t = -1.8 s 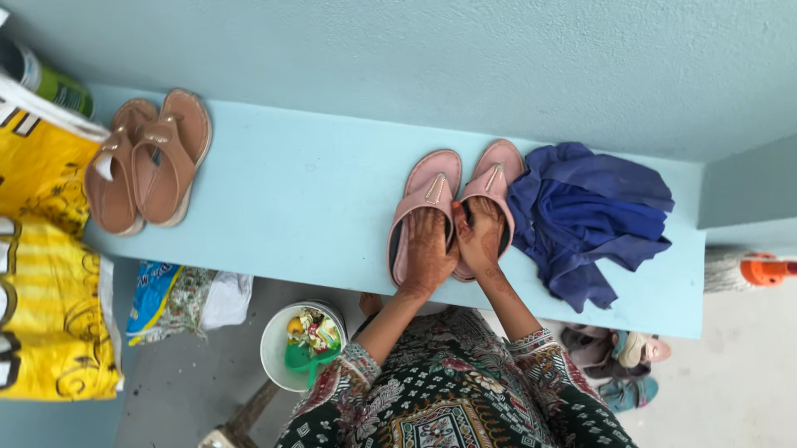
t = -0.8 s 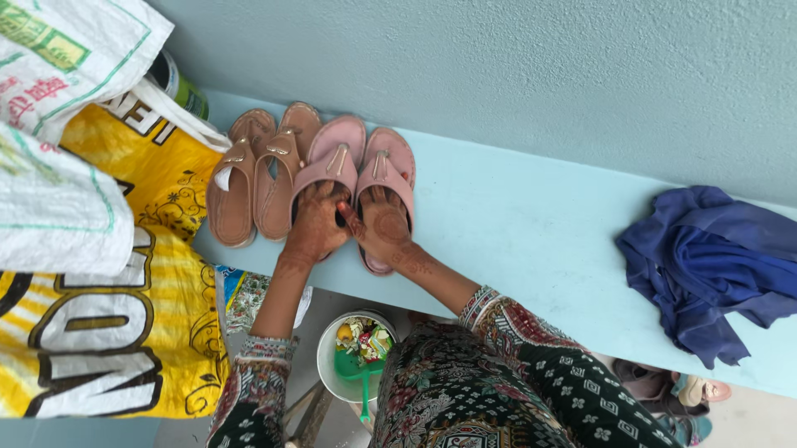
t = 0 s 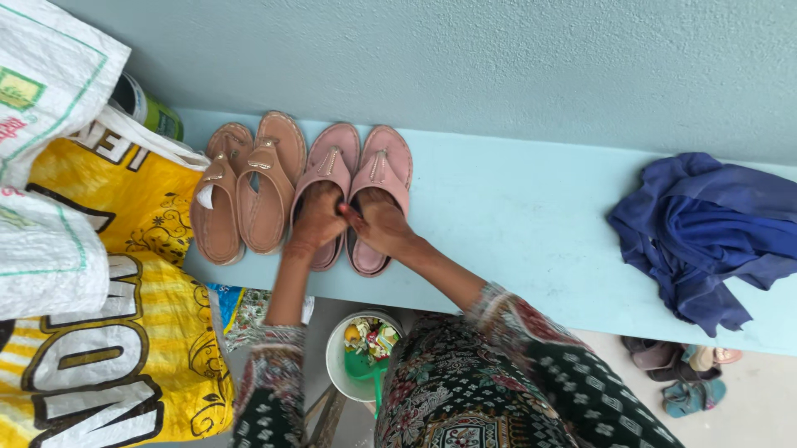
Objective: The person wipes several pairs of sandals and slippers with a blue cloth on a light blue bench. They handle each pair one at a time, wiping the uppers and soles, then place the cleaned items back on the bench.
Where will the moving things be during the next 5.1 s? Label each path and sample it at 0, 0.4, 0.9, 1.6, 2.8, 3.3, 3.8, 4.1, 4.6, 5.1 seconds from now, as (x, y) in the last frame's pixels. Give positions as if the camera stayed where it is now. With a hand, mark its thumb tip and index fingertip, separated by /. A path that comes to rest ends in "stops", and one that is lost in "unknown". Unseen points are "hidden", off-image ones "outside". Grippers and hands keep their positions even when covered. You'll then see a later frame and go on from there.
teal strap sandal: (699, 357) (699, 357) (699, 357) (699, 357) (699, 357) (699, 357) (699, 357) (699, 357) (699, 357) (793, 291)
teal strap sandal: (694, 397) (694, 397) (694, 397) (694, 397) (694, 397) (694, 397) (694, 397) (694, 397) (694, 397) outside
left hand: (346, 209)/(339, 194) (455, 247)/(444, 233) (598, 288)/(580, 281) outside outside (725, 387)/(726, 382) (688, 317)/(687, 315) (702, 306)/(693, 303) (778, 309)/(758, 297) (779, 316)/(768, 305)
right hand: (343, 210)/(357, 199) (488, 151)/(435, 137) (660, 193)/(614, 158) outside outside outside/(784, 362) (739, 342)/(739, 337) (728, 342)/(729, 338) (737, 358)/(777, 358) (780, 361)/(794, 371)

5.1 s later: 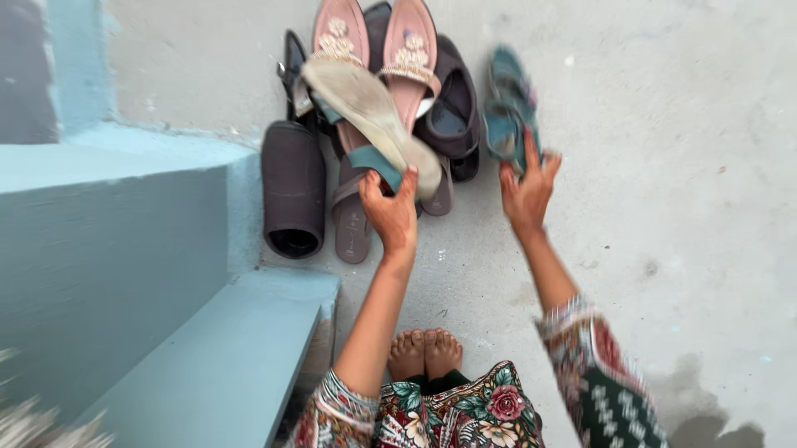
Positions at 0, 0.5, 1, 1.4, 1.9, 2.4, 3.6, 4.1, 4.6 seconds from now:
teal strap sandal: (371, 127) (435, 213) (331, 428) hidden hidden outside outside outside outside
teal strap sandal: (511, 109) (506, 247) (480, 361) outside outside outside outside outside outside
left hand: (414, 169)/(393, 173) (453, 273)/(425, 262) outside unknown
right hand: (503, 173)/(530, 135) (515, 333)/(537, 296) outside unknown

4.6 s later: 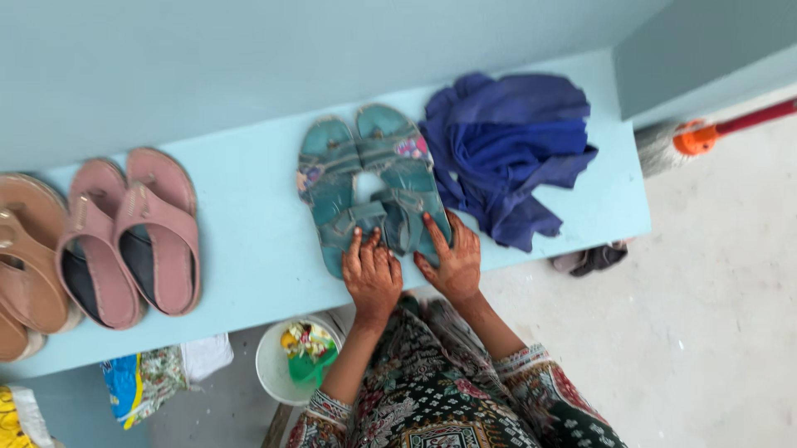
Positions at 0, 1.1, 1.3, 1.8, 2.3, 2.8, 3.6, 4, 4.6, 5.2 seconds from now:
teal strap sandal: (401, 182) (401, 182) (401, 182) (377, 183) (370, 184) (346, 193) (363, 160) (344, 185) (339, 209) (354, 207)
blue cloth: (508, 152) (508, 152) (508, 152) (479, 219) (449, 251) (428, 259) (424, 236) (426, 247) (427, 245) (467, 219)
left hand: (388, 251)/(383, 248) (384, 247)/(384, 240) (391, 252)/(387, 239) (362, 222)/(361, 212) (361, 213)/(370, 208) (346, 243)/(347, 224) (317, 214)/(338, 206) (283, 225)/(330, 199) (294, 214)/(329, 196) (329, 228)/(339, 218)
right hand: (417, 253)/(429, 213) (444, 234)/(442, 214) (444, 213)/(451, 190) (478, 177)/(471, 173) (470, 222)/(477, 211) (486, 212)/(480, 207) (361, 239)/(350, 216) (345, 280)/(349, 239) (466, 212)/(456, 192) (597, 144)/(610, 141)

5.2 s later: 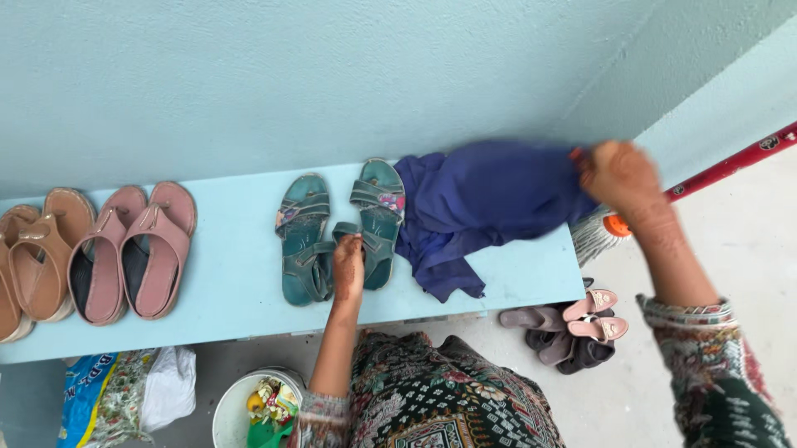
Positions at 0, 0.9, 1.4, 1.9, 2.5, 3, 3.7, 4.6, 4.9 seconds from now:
teal strap sandal: (377, 221) (379, 196) (379, 196) (425, 215) (426, 213) (417, 210) (423, 210) (396, 196) (395, 197)
blue cloth: (479, 205) (473, 214) (470, 217) (510, 218) (554, 219) (533, 215) (540, 215) (527, 201) (526, 211)
left hand: (356, 235)/(363, 232) (467, 179)/(466, 149) (520, 179)/(507, 164) (392, 226)/(387, 225) (403, 216)/(409, 218) (393, 219)/(402, 218) (435, 216)/(438, 228) (391, 218)/(402, 215) (378, 221)/(390, 231)
right hand: (574, 156)/(584, 156) (500, 210)/(476, 182) (500, 247)/(486, 225) unknown

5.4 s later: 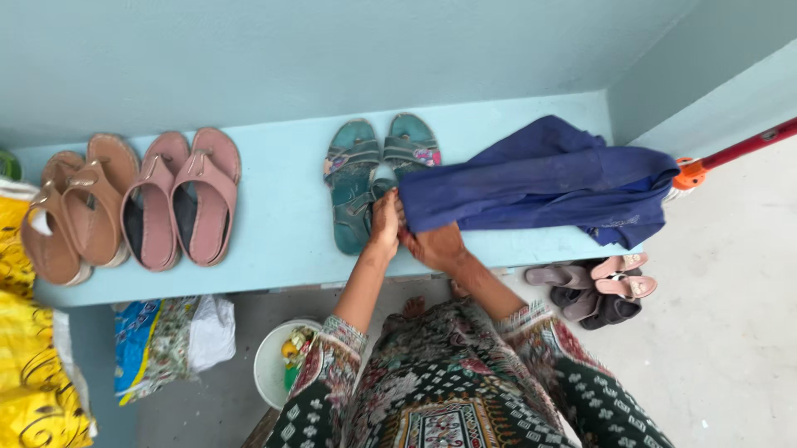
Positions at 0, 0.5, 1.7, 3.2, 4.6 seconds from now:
teal strap sandal: (410, 162) (400, 162) (404, 164) (404, 169) (396, 188)
left hand: (392, 192)/(405, 197) (383, 190)/(399, 191) (393, 183)/(400, 202) (392, 183)/(401, 198) (397, 223)/(390, 219)
right hand: (400, 231)/(407, 214) (399, 241)/(402, 209) (414, 257)/(413, 240) (407, 271)/(411, 247) (484, 233)/(483, 230)

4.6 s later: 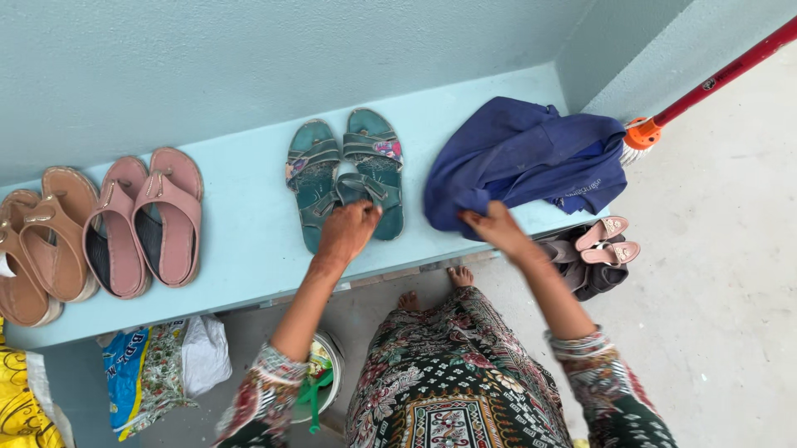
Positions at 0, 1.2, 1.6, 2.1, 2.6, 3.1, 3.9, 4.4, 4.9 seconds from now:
teal strap sandal: (372, 174) (378, 176) (377, 178) (384, 173) (387, 172) (395, 171) (398, 168) (397, 159) (411, 155)
blue cloth: (523, 159) (510, 161) (512, 161) (516, 162) (527, 166) (539, 160) (538, 172) (542, 161) (552, 167)
left hand: (377, 210)/(370, 208) (406, 224)/(398, 214) (398, 224)/(406, 210) (397, 216)/(405, 204) (401, 218)/(403, 201) (403, 237)/(401, 222) (421, 219)/(429, 218) (418, 219)/(428, 207) (437, 197)/(441, 163)
right hand: (464, 213)/(463, 211) (422, 223)/(434, 183) (409, 230)/(403, 196) (422, 256)/(413, 204) (437, 250)/(420, 215) (487, 189)/(506, 141) (449, 230)/(444, 196) (441, 231)/(432, 203) (522, 197)/(555, 161)

